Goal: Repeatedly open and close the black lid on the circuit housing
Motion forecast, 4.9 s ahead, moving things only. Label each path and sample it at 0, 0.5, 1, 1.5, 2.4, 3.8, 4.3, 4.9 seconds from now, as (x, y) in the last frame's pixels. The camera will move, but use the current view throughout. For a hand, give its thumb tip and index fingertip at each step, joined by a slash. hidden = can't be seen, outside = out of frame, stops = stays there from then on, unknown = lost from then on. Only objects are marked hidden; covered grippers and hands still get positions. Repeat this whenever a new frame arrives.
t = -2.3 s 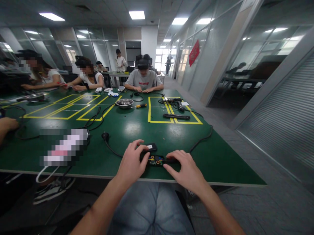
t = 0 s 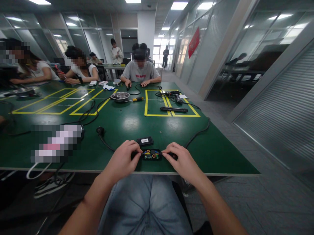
black lid with white label: (145, 141) (149, 142) (152, 146) (145, 142) (148, 144) (145, 142) (145, 142) (154, 152)
left hand: (138, 153)/(141, 157) (148, 146)/(152, 142) (148, 149)/(152, 146) (146, 158)/(147, 150) (150, 146)/(154, 141) (145, 157)/(148, 148) (143, 146)/(147, 142) (153, 156)/(157, 152)
right hand: (162, 152)/(161, 157) (164, 154)/(162, 155) (164, 153)/(162, 155) (159, 158)/(156, 151) (165, 156)/(162, 156) (160, 159)/(157, 149) (165, 154)/(162, 155) (164, 154)/(163, 155)

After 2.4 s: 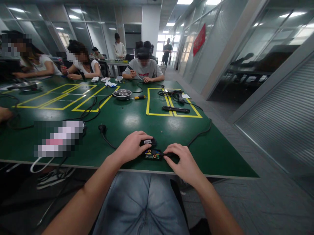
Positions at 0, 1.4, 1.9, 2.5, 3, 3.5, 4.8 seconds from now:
black lid with white label: (148, 142) (145, 140) (145, 140) (155, 150) (154, 151) (148, 140) (155, 151)
left hand: (150, 144)/(154, 139) (145, 155)/(148, 146) (144, 144)/(148, 140) (153, 154)/(157, 150) (151, 154)/(156, 151) (145, 147)/(146, 144) (151, 156)/(157, 152)
right hand: (165, 154)/(162, 154) (160, 157)/(157, 147) (165, 152)/(162, 153) (164, 152)/(163, 153) (164, 152)/(162, 152) (158, 154)/(156, 147) (165, 153)/(163, 154)

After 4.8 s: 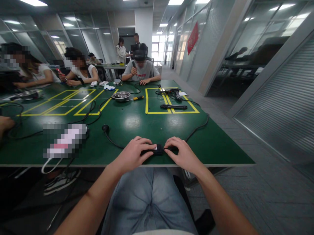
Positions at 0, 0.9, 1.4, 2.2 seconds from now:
black lid with white label: (156, 148) (148, 141) (148, 142) (142, 139)
left hand: (152, 153)/(158, 149) (147, 154)/(149, 145) (143, 143)/(147, 142) (142, 144)/(145, 138)
right hand: (166, 149)/(164, 150) (161, 153)/(158, 145) (166, 149)/(164, 150) (167, 150)/(164, 151)

